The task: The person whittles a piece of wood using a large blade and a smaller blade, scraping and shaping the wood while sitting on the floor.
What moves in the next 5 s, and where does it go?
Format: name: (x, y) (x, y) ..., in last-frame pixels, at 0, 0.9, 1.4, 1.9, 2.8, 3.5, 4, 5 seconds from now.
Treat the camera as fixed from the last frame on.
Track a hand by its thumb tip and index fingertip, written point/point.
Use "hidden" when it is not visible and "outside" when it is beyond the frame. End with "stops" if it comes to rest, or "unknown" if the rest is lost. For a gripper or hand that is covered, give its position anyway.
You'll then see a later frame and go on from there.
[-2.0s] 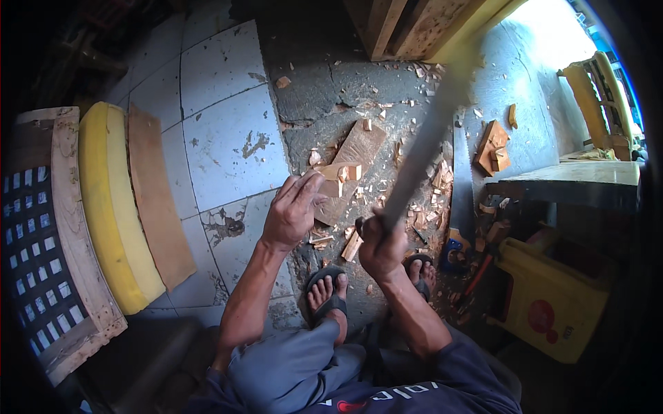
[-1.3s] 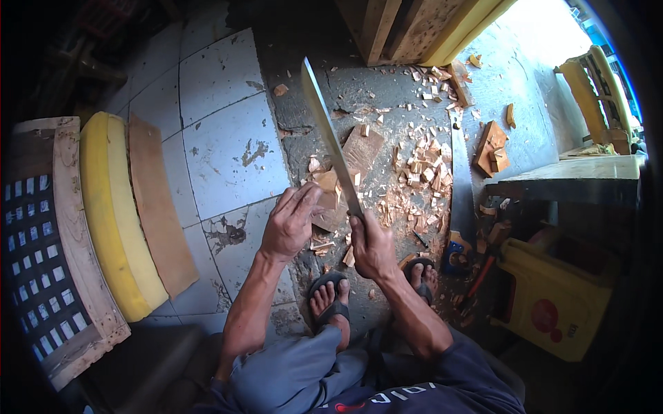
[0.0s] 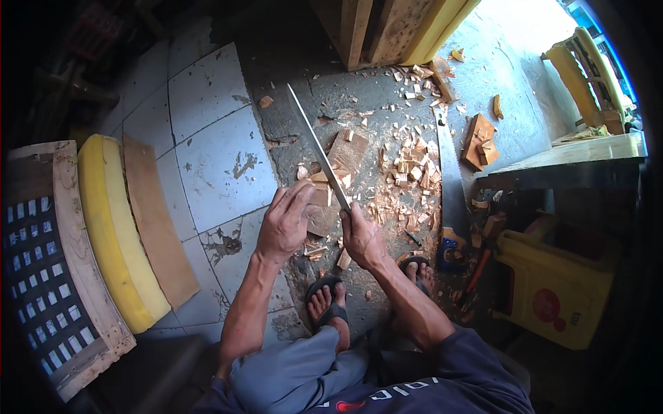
machete with wooden handle: (324, 164) (371, 155) (346, 148) (320, 163) (354, 148) (337, 154) (331, 161) (415, 156)
right hand: (342, 213)/(349, 214) (349, 215)/(353, 217) (354, 211)/(355, 211) (347, 212)/(354, 216) (349, 213)/(354, 212) (357, 210)/(360, 208) (353, 211)/(360, 211) (357, 233)/(362, 222)

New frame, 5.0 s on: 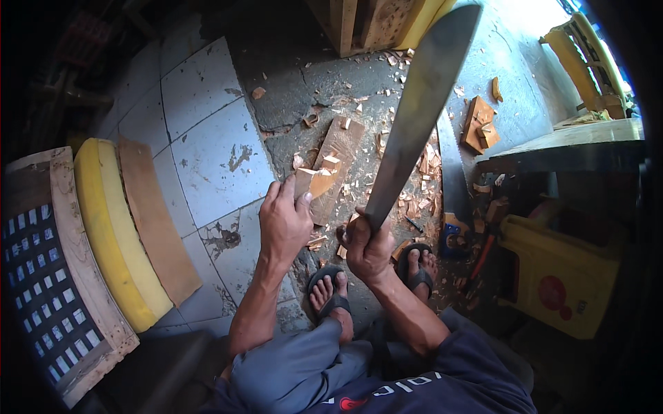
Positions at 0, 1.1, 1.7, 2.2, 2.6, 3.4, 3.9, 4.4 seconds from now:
machete with wooden handle: (409, 140) (310, 147) (308, 143) (314, 144) (312, 138) (311, 143) (305, 146) (310, 152)
curved wooden workpiece: (313, 184) (311, 176) (304, 173) (308, 173) (305, 166) (305, 163) stops
left hand: (306, 197)/(294, 179) (304, 188)/(291, 169) (295, 183)/(283, 167) (299, 181)/(286, 163) (297, 171)/(285, 154) (300, 166)/(286, 153) (294, 168)/(280, 157) (292, 163)/(278, 151)
right hand: (353, 222)/(358, 209) (338, 204)/(341, 198) (335, 196)/(340, 192) (340, 193)/(343, 189) (336, 194)/(340, 193) (338, 194)/(340, 190) (337, 192)/(344, 192) (340, 188)/(346, 190)

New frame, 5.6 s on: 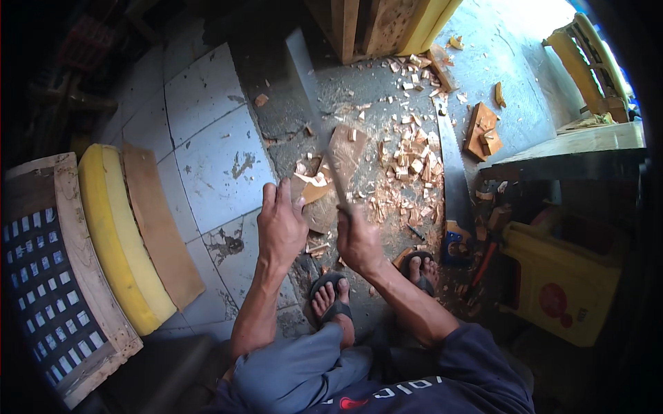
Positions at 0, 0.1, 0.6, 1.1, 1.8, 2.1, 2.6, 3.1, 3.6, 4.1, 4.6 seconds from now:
machete with wooden handle: (325, 140) (306, 160) (319, 159) (328, 146) (346, 134) (410, 150) (376, 138) (386, 138) (379, 138) (332, 140) (320, 144)
left hand: (297, 199)/(286, 180) (292, 198)/(283, 179) (298, 196)/(289, 177) (290, 205)/(283, 183) (286, 208)/(283, 182) (294, 204)/(286, 182) (291, 202)/(283, 180) (294, 206)/(290, 181) (293, 209)/(289, 183) (302, 209)/(296, 185) (299, 201)/(293, 175)
right hand: (337, 211)/(341, 208) (340, 217)/(339, 209) (348, 208)/(351, 208) (333, 221)/(335, 216) (344, 217)/(345, 218) (351, 228)/(352, 224) (346, 222)/(348, 222) (350, 215)/(350, 215) (337, 218)/(344, 219) (339, 216)/(343, 213) (338, 209)/(341, 206)

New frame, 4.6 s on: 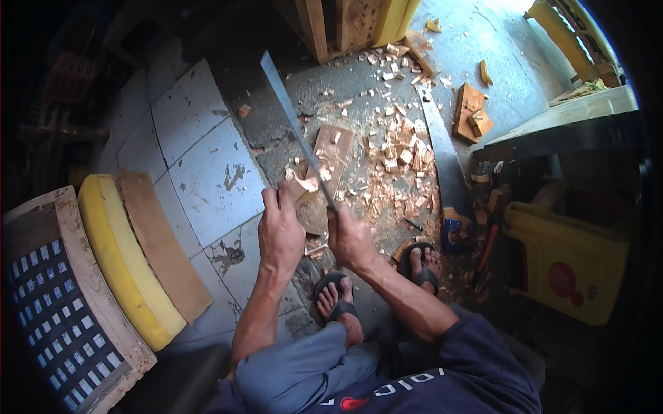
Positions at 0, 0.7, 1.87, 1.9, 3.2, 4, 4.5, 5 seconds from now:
machete with wooden handle: (306, 148) (299, 158) (281, 166) (280, 168) (294, 179) (305, 177) (313, 168) (316, 173)
curved wooden workpiece: (300, 188) (300, 188) (298, 195) (299, 195) (286, 197) (292, 195) (299, 189) (304, 201)
left hand: (291, 206)/(282, 182) (291, 211)/(284, 190) (286, 221)/(283, 194) (285, 221)/(282, 194) (273, 206)/(261, 199) (275, 199)/(264, 204) (276, 201)/(264, 181) (297, 222)/(281, 211)
right hand: (330, 211)/(333, 207) (330, 216)/(335, 212) (339, 221)/(341, 220) (336, 221)/(339, 220) (332, 207)/(341, 210) (346, 201)/(354, 206) (352, 207)/(360, 206) (346, 215)/(351, 211)

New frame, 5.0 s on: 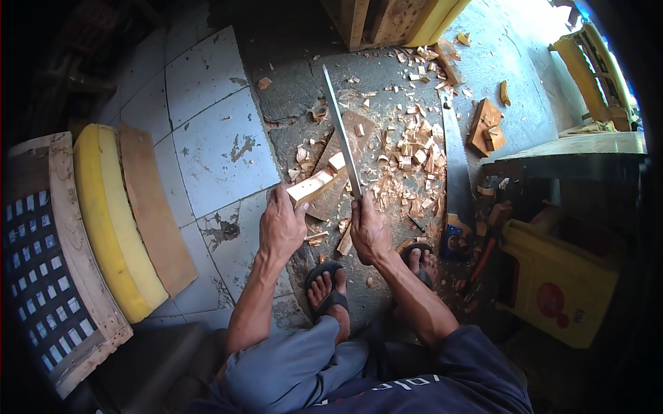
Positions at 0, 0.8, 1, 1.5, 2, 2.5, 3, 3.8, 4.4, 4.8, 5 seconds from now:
machete with wooden handle: (346, 150) (402, 157) (384, 159) (384, 159) (390, 162) (349, 150) (329, 156) (326, 151) (324, 150) (362, 164) (365, 166)
curved wooden workpiece: (314, 182) (323, 188) (316, 183) (326, 198) (329, 207) (325, 193) (320, 185) (314, 179) (314, 183) (321, 186) (324, 180)
left hand: (303, 203)/(288, 189) (308, 226)/(317, 210) (296, 217)/(306, 199) (306, 194)/(290, 162) (317, 190)/(330, 189) (321, 183)/(319, 173) (331, 234)/(320, 211) (312, 223)/(305, 201) (318, 224)/(308, 203) (297, 206)/(300, 185) (300, 208)/(300, 186)
right hand: (354, 203)/(359, 200) (396, 188)/(412, 167) (391, 190)/(412, 163) (324, 210)/(324, 177) (377, 219)/(395, 207) (356, 187)/(353, 186) (338, 187)/(330, 184) (328, 184)/(339, 174) (326, 178)/(343, 145) (339, 180)/(355, 172) (342, 181)/(360, 173)

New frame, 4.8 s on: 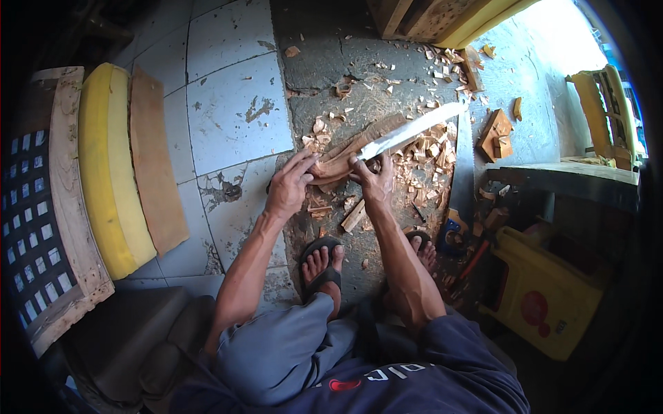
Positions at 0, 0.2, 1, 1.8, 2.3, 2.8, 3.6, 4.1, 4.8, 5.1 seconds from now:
machete with wooden handle: (381, 144) (384, 146) (385, 149) (383, 153) (384, 153) (384, 154) (384, 153) (383, 153) (377, 140) (356, 134)
thin dark marking tool: (420, 213) (420, 213) (420, 213) (420, 213) (422, 208) (370, 175) (364, 170) (365, 169) hidden hidden
left hand: (307, 176)/(315, 155) (310, 178)/(315, 156) (313, 160)/(299, 146) (330, 167)/(303, 137) (327, 169)/(302, 138) (327, 169)/(301, 140) (326, 168)/(299, 139) (325, 170)/(301, 141) (331, 181)/(303, 158) (342, 209)/(321, 191)
right hand: (354, 157)/(368, 153) (357, 158)/(372, 155) (375, 154)/(379, 156) (375, 156)/(376, 157) (423, 213)/(431, 206) (370, 185)/(371, 179) (364, 181)/(368, 184) (366, 178)/(367, 184) (351, 167)/(347, 177) (345, 178)/(342, 178)

